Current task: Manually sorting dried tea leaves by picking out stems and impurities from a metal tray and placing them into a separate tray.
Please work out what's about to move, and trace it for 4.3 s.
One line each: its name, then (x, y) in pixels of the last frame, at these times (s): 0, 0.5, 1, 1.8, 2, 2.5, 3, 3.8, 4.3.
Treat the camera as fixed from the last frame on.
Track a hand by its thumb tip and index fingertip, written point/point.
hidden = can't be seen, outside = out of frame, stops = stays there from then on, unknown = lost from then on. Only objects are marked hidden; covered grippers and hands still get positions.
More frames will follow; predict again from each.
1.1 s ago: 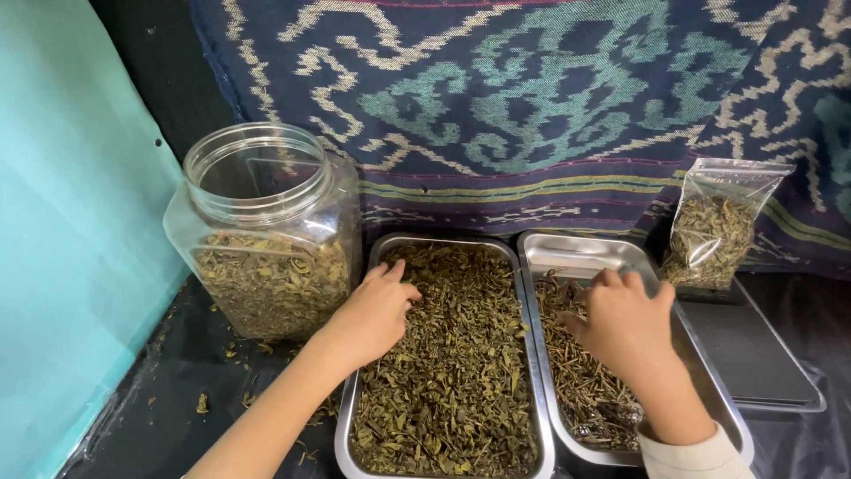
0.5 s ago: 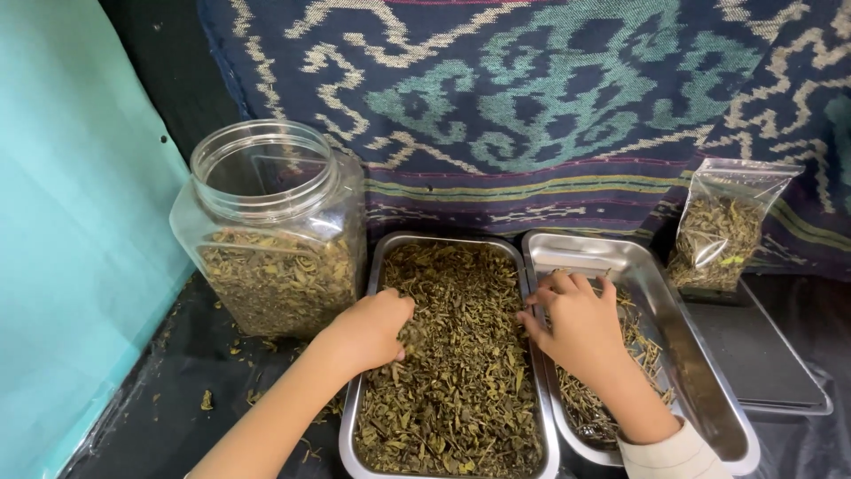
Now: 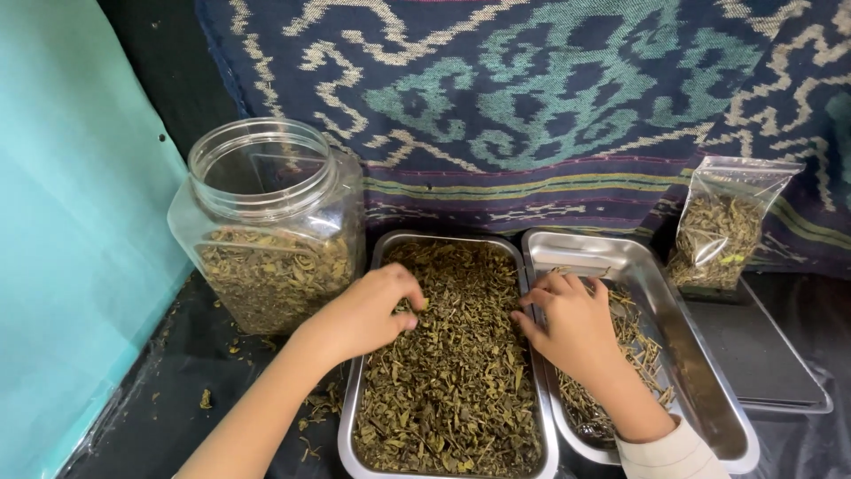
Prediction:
small dried tea stem: hidden hidden hidden hidden hidden (432, 305) (463, 303) (483, 324) (552, 276)
left hand: (410, 321)/(417, 312) (407, 320)/(410, 305) (428, 298)/(424, 302) (421, 308)/(411, 303) (441, 315)/(418, 307) (441, 312)/(433, 304) (472, 311)/(468, 305) (480, 327)/(487, 318) (448, 287)/(449, 279)
right hand: (521, 314)/(524, 307) (519, 319)/(521, 311) (518, 320)/(521, 313) (518, 320)/(520, 313) (517, 321)/(520, 313) (517, 323)/(520, 314) (503, 313)/(501, 300) (491, 332)/(489, 317) (552, 298)/(553, 293)

